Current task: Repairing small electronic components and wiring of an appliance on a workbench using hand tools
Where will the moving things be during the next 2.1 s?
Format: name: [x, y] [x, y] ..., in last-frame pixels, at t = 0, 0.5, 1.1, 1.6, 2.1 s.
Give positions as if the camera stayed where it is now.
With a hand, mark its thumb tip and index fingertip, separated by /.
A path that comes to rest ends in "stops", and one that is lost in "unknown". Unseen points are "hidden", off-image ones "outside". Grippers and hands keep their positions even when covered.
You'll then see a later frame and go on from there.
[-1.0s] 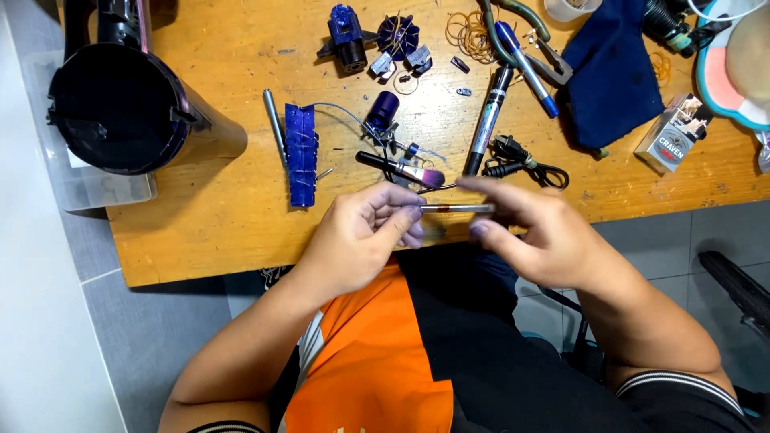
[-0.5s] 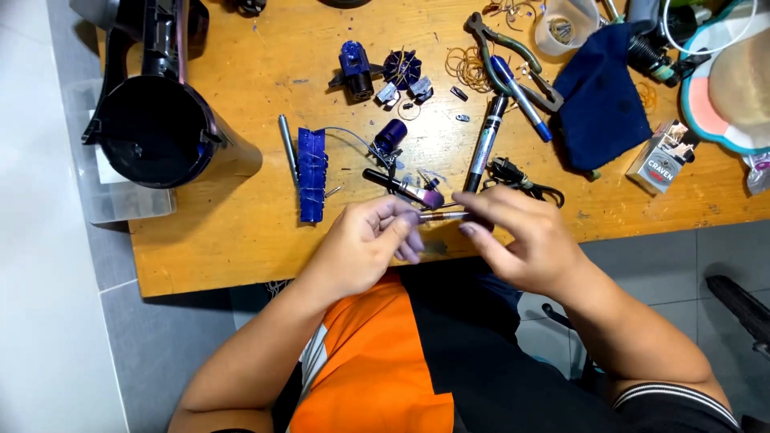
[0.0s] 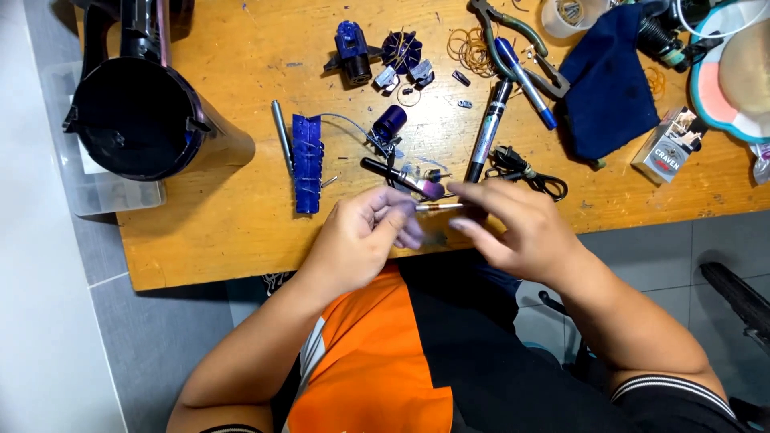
thin metal rod with copper wire coil: [438, 207] [445, 208] [461, 185] [459, 172] [470, 173]
left hand: [407, 207]/[422, 209] [413, 213]/[432, 197] [438, 183]/[442, 178] [436, 176]/[443, 181] [432, 189]/[454, 174]
right hand: [458, 216]/[448, 202] [468, 200]/[454, 206] [491, 198]/[476, 167] [489, 185]/[471, 156] [488, 176]/[473, 183]

